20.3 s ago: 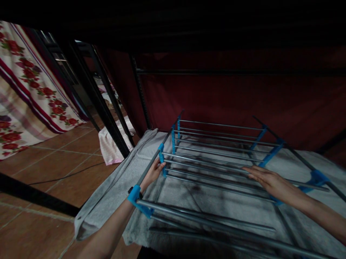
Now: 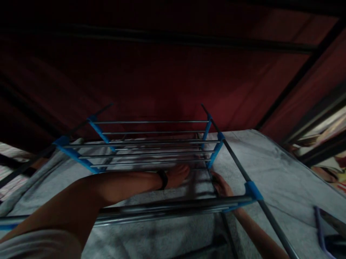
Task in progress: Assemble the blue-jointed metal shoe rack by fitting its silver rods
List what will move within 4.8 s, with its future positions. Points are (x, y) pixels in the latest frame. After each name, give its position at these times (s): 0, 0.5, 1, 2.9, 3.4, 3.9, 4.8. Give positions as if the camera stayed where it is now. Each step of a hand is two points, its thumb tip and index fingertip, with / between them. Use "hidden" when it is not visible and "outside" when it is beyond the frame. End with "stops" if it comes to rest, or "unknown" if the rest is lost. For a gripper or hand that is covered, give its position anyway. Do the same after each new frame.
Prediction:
blue-jointed metal shoe rack: (154, 165) (156, 162) (153, 160) stops

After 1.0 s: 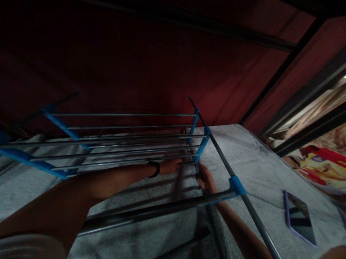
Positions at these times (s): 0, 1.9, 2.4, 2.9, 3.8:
left hand: (179, 167)/(182, 167) (194, 163)/(195, 166) stops

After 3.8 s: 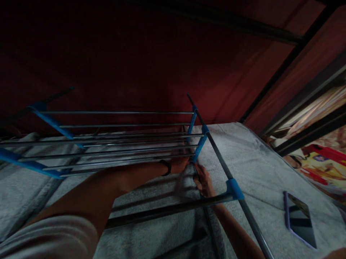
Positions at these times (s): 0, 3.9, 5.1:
blue-jointed metal shoe rack: (132, 157) (134, 203) (145, 200)
right hand: (196, 178)/(195, 165) (208, 202)/(204, 191) (212, 195)/(210, 185)

